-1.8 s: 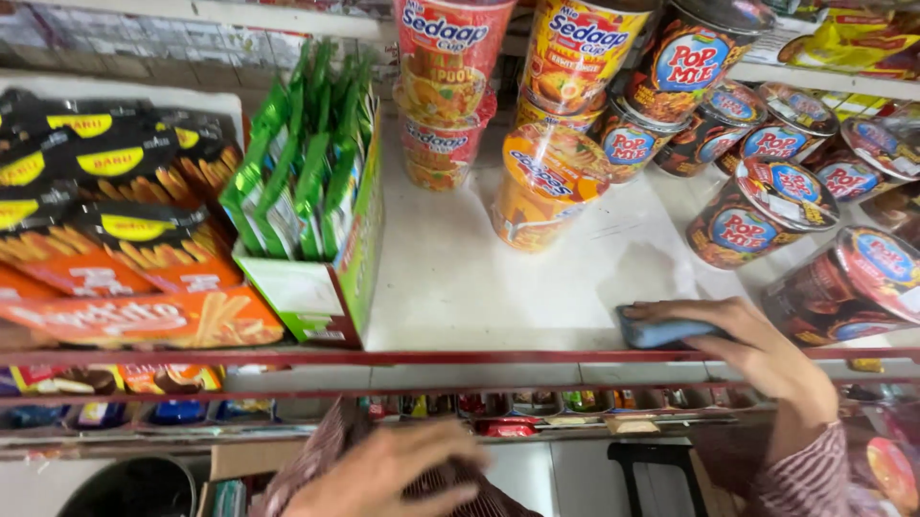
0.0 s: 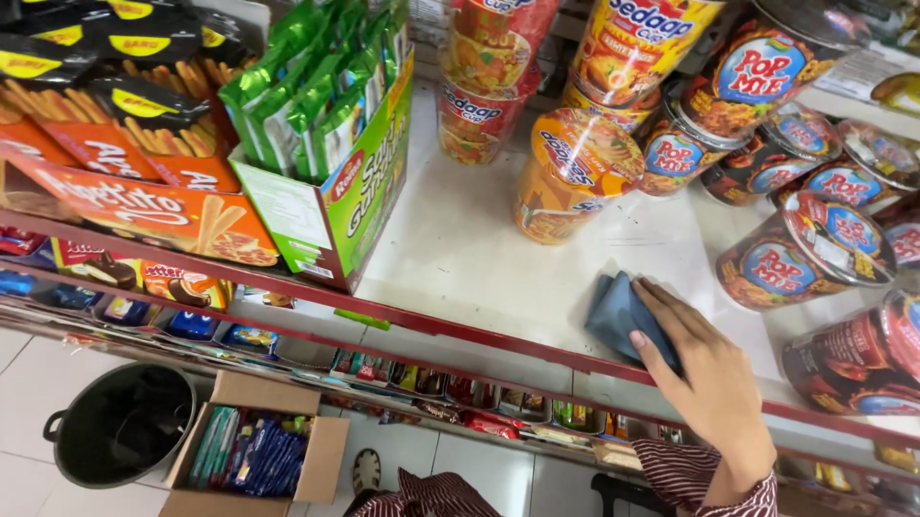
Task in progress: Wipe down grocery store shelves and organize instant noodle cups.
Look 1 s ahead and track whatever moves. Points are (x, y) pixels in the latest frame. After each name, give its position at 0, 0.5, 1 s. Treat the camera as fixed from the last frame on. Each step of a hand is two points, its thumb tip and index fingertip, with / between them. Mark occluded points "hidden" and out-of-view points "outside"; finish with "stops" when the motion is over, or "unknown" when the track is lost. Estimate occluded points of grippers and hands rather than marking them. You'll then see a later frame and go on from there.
blue cleaning cloth: (627, 319) (630, 315) (646, 331)
right hand: (636, 335)/(641, 282) (645, 334)/(647, 278) (652, 357)/(631, 323)

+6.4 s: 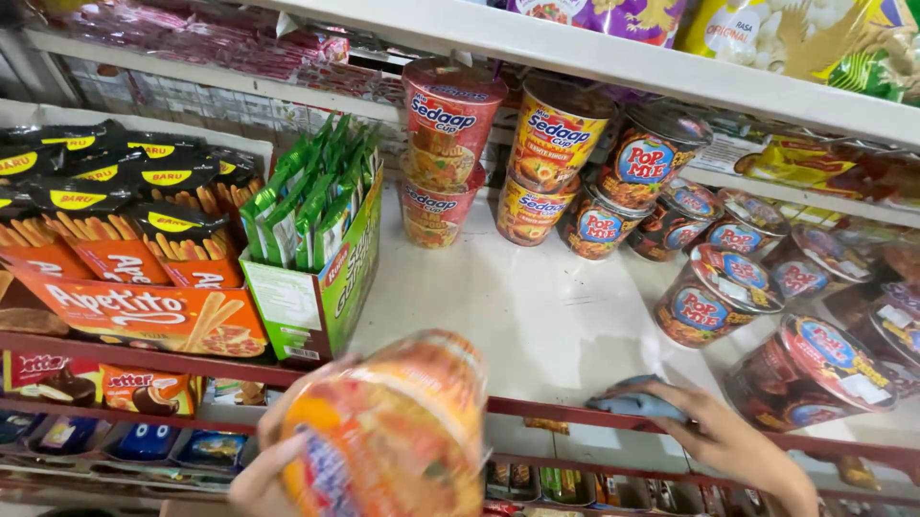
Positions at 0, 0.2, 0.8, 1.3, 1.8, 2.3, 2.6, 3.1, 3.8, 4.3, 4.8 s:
blue cleaning cloth: (635, 401) (662, 410) (687, 413) (691, 416) (696, 417) (678, 373) (642, 357) stops
orange Sedaap noodle cup: (388, 431) (494, 313) (482, 246) (479, 247) (476, 247) (463, 245) stops
left hand: (413, 461)/(333, 408) (507, 384)/(455, 287) (524, 290)/(458, 211) (526, 289)/(466, 226) (512, 288)/(482, 229) (620, 276)/(578, 183) (619, 192)/(576, 129) (580, 192)/(515, 158) (578, 187)/(524, 159) (573, 197)/(529, 166) (566, 201)/(513, 169)
right hand: (654, 423)/(618, 386) (675, 422)/(662, 391) (692, 420)/(668, 392) (688, 420)/(671, 393) (696, 423)/(672, 394) (656, 361)/(661, 324) (609, 290)/(626, 236) (559, 225)/(602, 174) (564, 213)/(611, 161) (550, 226)/(597, 177) (614, 258)/(640, 242)

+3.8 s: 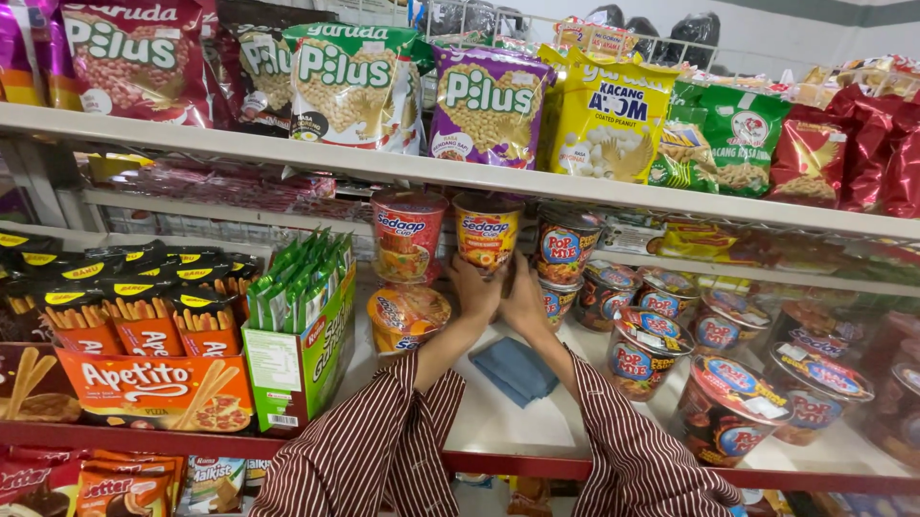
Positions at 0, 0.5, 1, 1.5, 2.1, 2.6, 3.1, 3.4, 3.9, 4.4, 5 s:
blue cleaning cloth: (513, 369) (513, 369) (513, 369) (513, 369) (540, 390) (439, 335) (471, 363) (521, 352) (513, 330) (496, 297) (536, 375)
left hand: (504, 268)/(459, 251) (502, 277)/(462, 256) (498, 282)/(451, 259) (547, 326)/(533, 299) (411, 357)/(403, 322) (392, 363)/(391, 320) (385, 358)/(387, 317) (388, 353)/(392, 313) stops
right hand: (488, 287)/(520, 244) (484, 301)/(516, 259) (542, 323)/(564, 309) (531, 328)/(552, 319) (609, 429)/(560, 406) (453, 350)/(453, 322) (552, 422)/(504, 398) (585, 388)/(567, 362) (544, 367)/(552, 333) (538, 330)/(512, 301) (627, 431)/(568, 404)

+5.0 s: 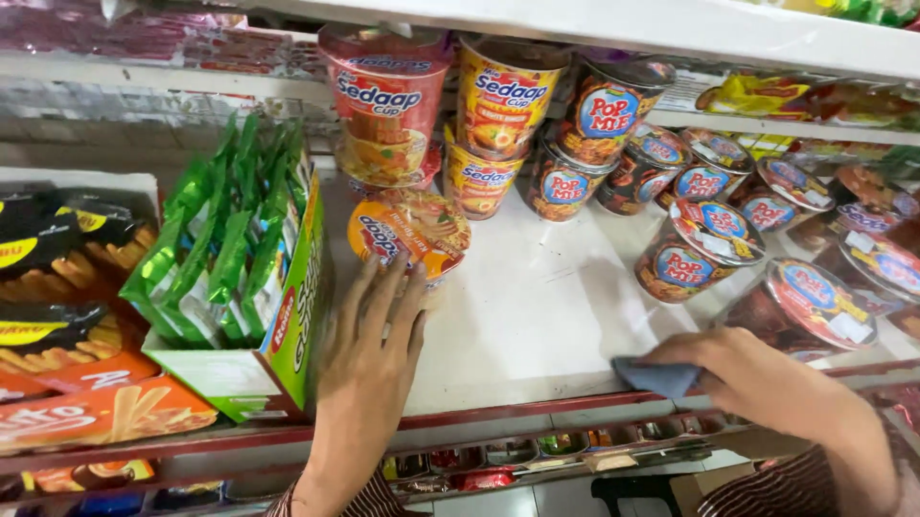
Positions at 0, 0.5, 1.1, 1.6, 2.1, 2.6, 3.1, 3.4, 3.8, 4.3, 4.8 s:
blue cleaning cloth: (655, 375) (479, 262) (583, 367) (372, 374) (610, 367) outside (872, 394) (846, 374) (806, 365) (733, 363) (629, 322)
black Pop Mie noodle cup: (696, 251) (696, 251) (696, 251) (696, 251) (696, 251) (696, 251) (698, 233) (663, 229) (538, 234) (518, 238) (499, 231)
black and red Pop Mie noodle cup: (798, 312) (798, 312) (798, 312) (798, 312) (798, 312) (798, 312) (798, 312) (787, 300) (764, 297) (664, 273) (595, 242)
left hand: (420, 323)/(414, 272) (417, 318)/(416, 267) (411, 320)/(414, 268) (403, 406)/(380, 359) (565, 407)/(595, 347) (758, 315)/(727, 230) (740, 283)/(661, 176) (703, 270)/(627, 191) (586, 261)/(494, 218) (551, 278)/(474, 231) (522, 281)/(449, 238)
right hand: (705, 381)/(632, 349) (494, 273)/(473, 237) (647, 368)/(583, 346) (463, 392)/(396, 366) (654, 384)/(612, 356) outside/(904, 438) (793, 377)/(795, 301) (771, 358)/(761, 303) (746, 348)/(742, 292) (659, 314)/(655, 270) (590, 291)/(603, 230)

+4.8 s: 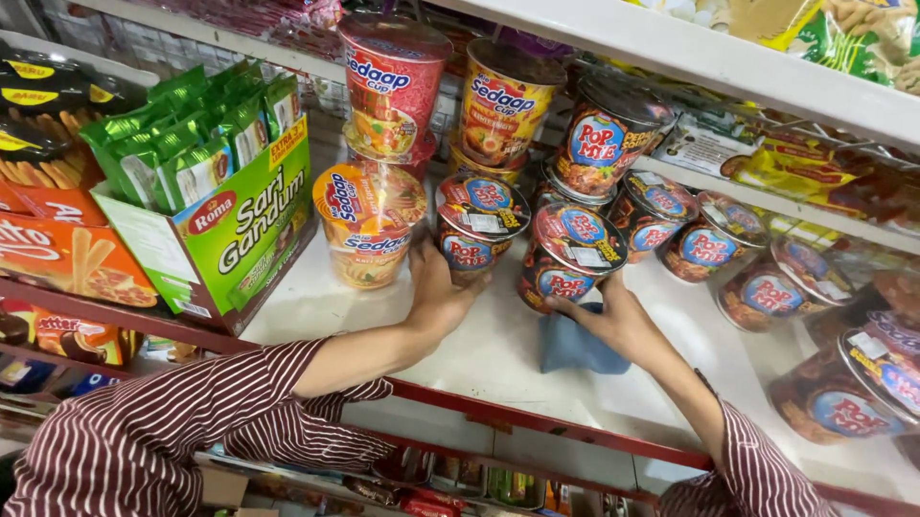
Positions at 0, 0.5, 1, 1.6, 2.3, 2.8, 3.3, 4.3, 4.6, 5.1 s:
blue cleaning cloth: (579, 342) (618, 416) (416, 346) (703, 431) (606, 295) (718, 426) (711, 440) (712, 299) (733, 328) (768, 376)
black Pop Mie noodle cup: (851, 391) (851, 391) (851, 391) (851, 391) (851, 391) (851, 391) outside (678, 357) (651, 348) (758, 318)
left hand: (492, 282)/(434, 224) (372, 382)/(381, 331) (372, 400)/(394, 357) (583, 450)/(637, 414) (575, 436)/(631, 412) (731, 463)/(732, 367) outside/(870, 283) (681, 408)/(627, 278) (653, 400)/(585, 268) (706, 369)/(696, 259)
right hand: (558, 310)/(589, 256) (616, 447)/(604, 407) (456, 386)/(408, 353) (779, 475)/(700, 416) (633, 310)/(603, 276) (755, 481)/(700, 418) (736, 462)/(707, 423) (741, 319)/(704, 280) (625, 298)/(593, 272) (688, 323)/(678, 296)

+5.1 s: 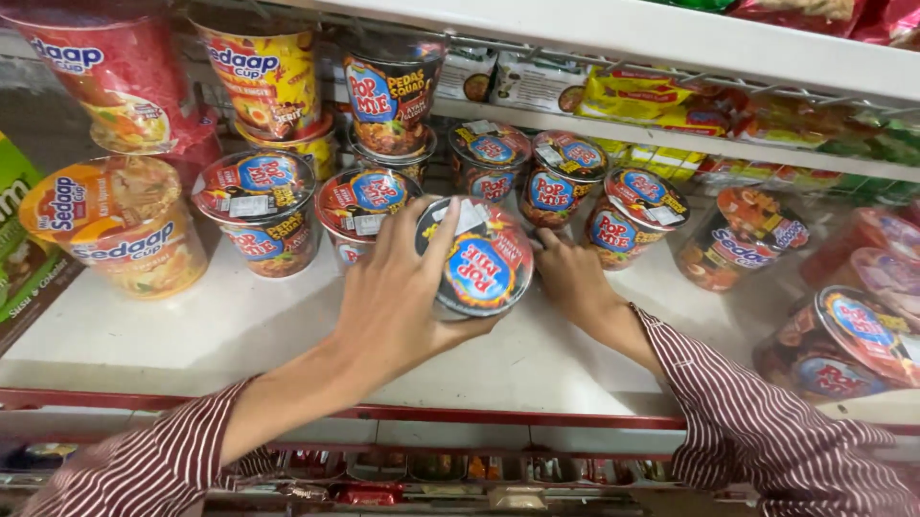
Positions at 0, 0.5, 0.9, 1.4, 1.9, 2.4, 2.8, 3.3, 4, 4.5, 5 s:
blue cleaning cloth: (587, 317) (629, 361) (665, 387) (675, 393) (706, 328) (665, 318) (641, 313) (713, 385) (713, 390) (614, 309) (602, 307)
black Pop Mie noodle cup: (471, 258) (519, 224) (523, 223) (523, 223) (523, 223) (523, 223) (523, 223) (523, 223) (519, 216) (504, 213) (490, 224)
black Pop Mie noodle cup: (630, 218) (630, 218) (630, 218) (625, 220) (606, 290) (537, 305) (616, 244) (611, 222) (598, 237) (585, 231) (577, 229)
left hand: (489, 322)/(450, 202) (534, 254)/(485, 174) (582, 242)/(541, 143) (656, 236)/(645, 136) (634, 369)/(635, 215) (563, 387)/(561, 249) (637, 304)/(620, 196) (644, 244)/(581, 198) (524, 249)/(508, 189) (522, 232)/(508, 191) (430, 267)/(419, 183)
right hand: (545, 272)/(533, 245) (667, 387)/(614, 337) (692, 403)/(662, 377) (693, 397)/(678, 390) (719, 334)/(698, 309) (579, 285)/(559, 257) (654, 325)/(636, 294) (747, 406)/(704, 366) (730, 385)/(709, 366) (589, 275)/(595, 242) (580, 270)/(595, 237)

